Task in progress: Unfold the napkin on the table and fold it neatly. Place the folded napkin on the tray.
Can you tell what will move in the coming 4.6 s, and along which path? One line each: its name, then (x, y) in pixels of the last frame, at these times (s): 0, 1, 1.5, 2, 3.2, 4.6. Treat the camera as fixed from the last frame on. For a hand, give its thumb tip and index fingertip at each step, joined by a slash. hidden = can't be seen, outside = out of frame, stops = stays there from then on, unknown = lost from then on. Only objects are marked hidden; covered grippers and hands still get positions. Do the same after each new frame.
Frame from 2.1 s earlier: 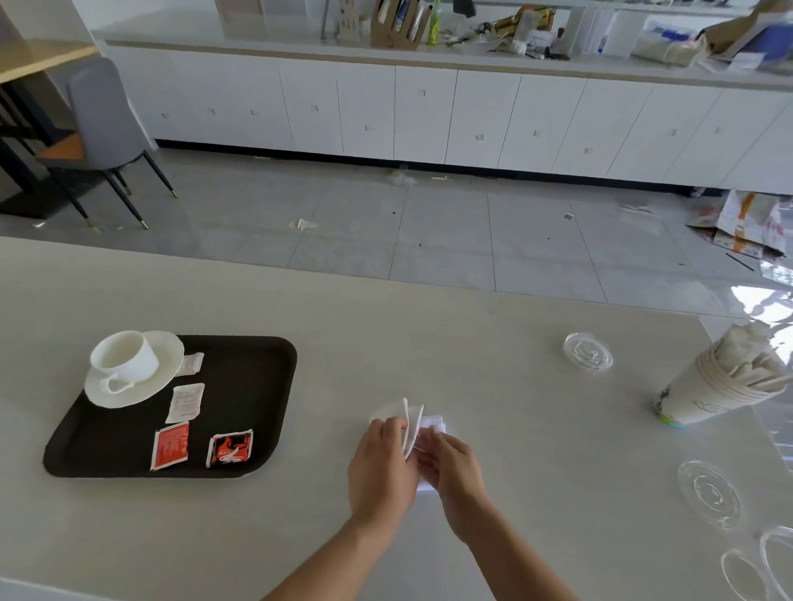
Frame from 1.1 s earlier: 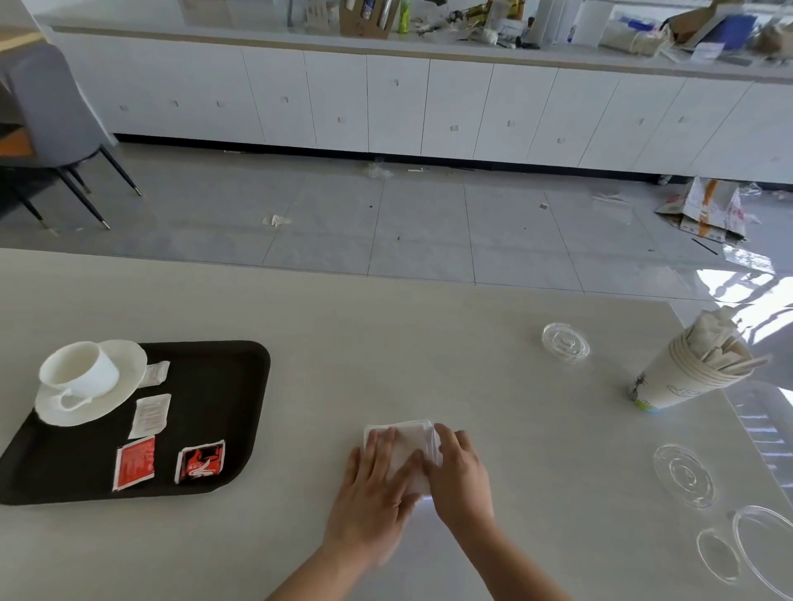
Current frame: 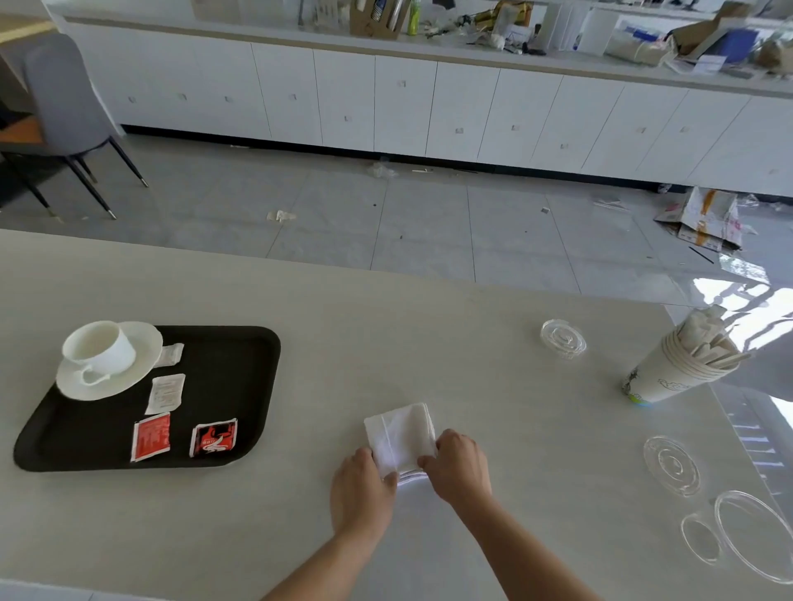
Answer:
white cloth napkin: (400, 441) (316, 416) (226, 378) (225, 358) (234, 350) (227, 361)
white and brown packet: (165, 393) (165, 393) (165, 393) hidden (172, 386) (169, 413)
small white packet: (170, 354) (170, 354) (170, 354) (170, 354) (170, 354) (141, 390)
left hand: (392, 467)/(376, 467) (296, 444)/(283, 424) (192, 398)/(185, 374) (193, 373)/(190, 362) (165, 422)/(177, 395) (130, 413)/(143, 388)
right hand: (427, 458)/(440, 458) (331, 440)/(347, 437) (238, 395)/(240, 393) (233, 365)/(235, 363) (187, 364)/(175, 343) (173, 401)/(155, 384)

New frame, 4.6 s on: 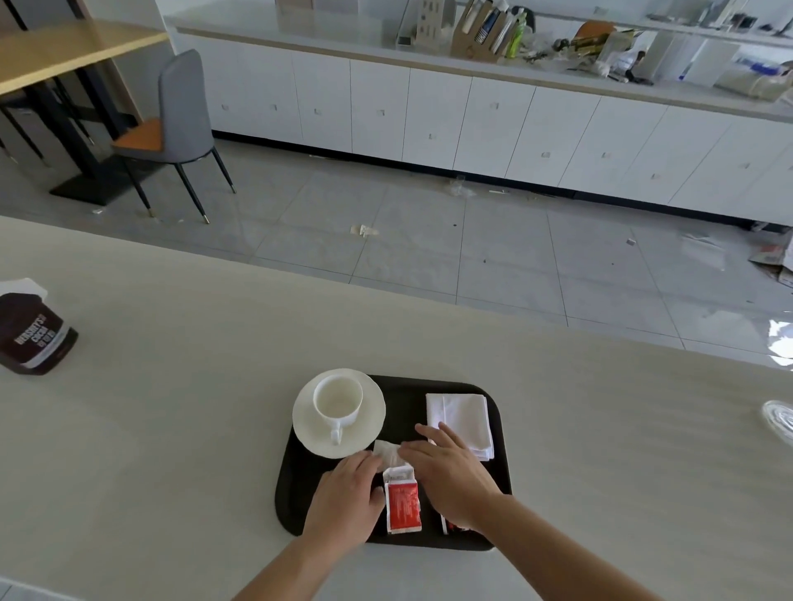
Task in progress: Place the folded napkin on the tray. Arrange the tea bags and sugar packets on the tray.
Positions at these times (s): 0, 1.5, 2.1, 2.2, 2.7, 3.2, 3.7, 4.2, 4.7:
plain red packet: (403, 507) (451, 497) hidden hidden hidden hidden hidden hidden hidden
red and black packet: (450, 525) hidden (472, 509) (472, 508) (465, 512) (466, 513) hidden hidden hidden
white and brown packet: (398, 475) hidden (408, 492) (409, 494) (408, 496) (407, 498) (390, 479) (399, 509) (402, 507)
small white packet: (388, 454) (395, 459) (396, 456) (397, 456) (396, 458) (395, 461) (393, 468) (391, 474) (410, 469)
left hand: (385, 480)/(386, 450) (443, 489)/(434, 482) (410, 506)/(408, 471) (410, 506)/(407, 474) (410, 511)/(407, 478) (402, 518)/(405, 483) (380, 502)/(380, 491) (394, 535)/(391, 498) (391, 518)/(389, 505)
right hand: (421, 469)/(397, 447) (448, 503)/(446, 501) (493, 510)/(491, 497) (487, 508)/(484, 490) (464, 505)/(471, 468) (464, 492)/(470, 464) (417, 460)/(410, 447) (404, 480)/(400, 458) (431, 472)/(425, 447)

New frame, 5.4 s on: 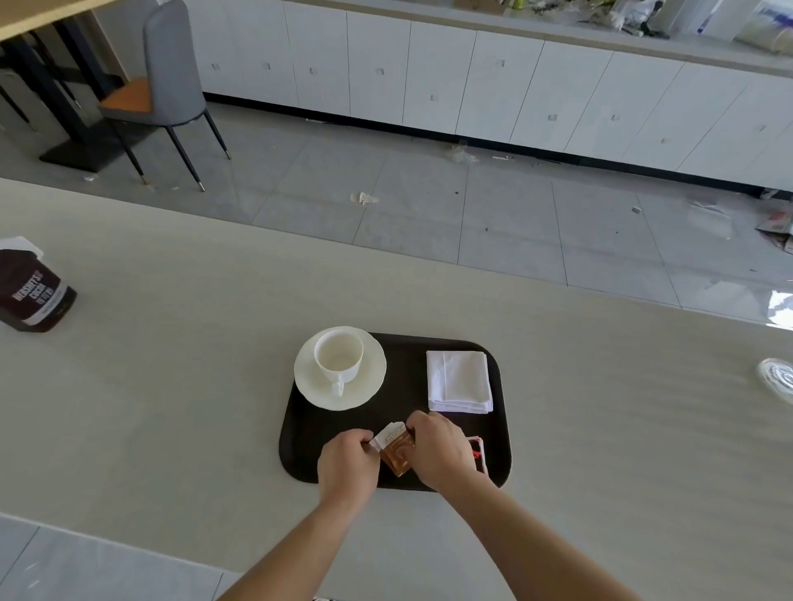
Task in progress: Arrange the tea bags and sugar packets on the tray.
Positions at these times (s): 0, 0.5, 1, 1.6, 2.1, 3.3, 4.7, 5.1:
white and brown packet: (396, 454) (407, 462) (413, 463) (411, 461) (420, 462) (436, 466) stops
small white packet: (388, 435) (406, 441) (411, 440) (408, 439) (420, 442) (436, 442) (443, 440) (434, 444)
left hand: (372, 440)/(372, 430) (397, 443)/(393, 425) (418, 453)/(392, 434) (409, 452)/(391, 430) (418, 452)/(405, 429) (444, 437)/(427, 427) (448, 431)/(438, 431) (436, 449)/(428, 429)
right hand: (403, 449)/(407, 427) (415, 451)/(420, 437) (470, 450)/(487, 457) (465, 451)/(478, 443) stops

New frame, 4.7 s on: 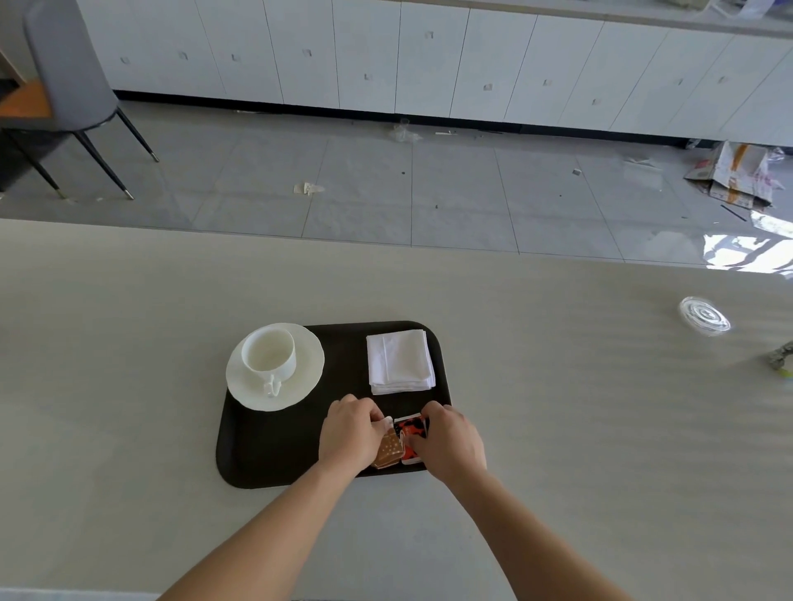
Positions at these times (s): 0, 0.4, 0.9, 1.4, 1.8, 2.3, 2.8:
left hand: (391, 412)/(382, 414) (381, 432)/(373, 414) (378, 427)/(370, 403) (374, 431)/(370, 407) (373, 432)/(372, 410) (375, 430)/(373, 406) (372, 427)/(366, 408)
right hand: (410, 430)/(423, 422) (407, 429)/(421, 418) (407, 430)/(419, 417) (409, 431)/(419, 417) (409, 432)/(419, 418) (410, 429)/(421, 421) (432, 416)/(429, 412)

